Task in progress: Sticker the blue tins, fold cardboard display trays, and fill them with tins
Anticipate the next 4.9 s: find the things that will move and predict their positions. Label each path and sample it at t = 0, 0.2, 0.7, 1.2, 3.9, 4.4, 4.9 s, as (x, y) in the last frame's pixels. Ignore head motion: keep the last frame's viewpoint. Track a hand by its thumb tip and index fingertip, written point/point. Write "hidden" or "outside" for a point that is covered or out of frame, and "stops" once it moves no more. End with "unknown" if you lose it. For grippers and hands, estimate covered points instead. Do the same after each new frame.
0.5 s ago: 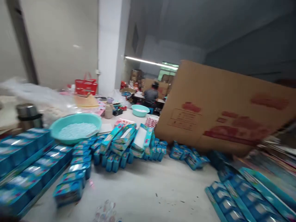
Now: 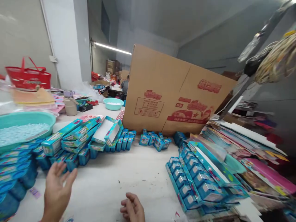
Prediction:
blue tin: (166, 142) (166, 142) (166, 142) (166, 142) (166, 142) (163, 144) (160, 145)
left hand: (78, 170)/(57, 162) (86, 161)/(70, 147) (126, 157)/(112, 151) unknown
right hand: (130, 197)/(126, 195) (129, 180)/(127, 178) (145, 142)/(146, 140) (131, 131)/(132, 125) (176, 162)/(177, 153) unknown

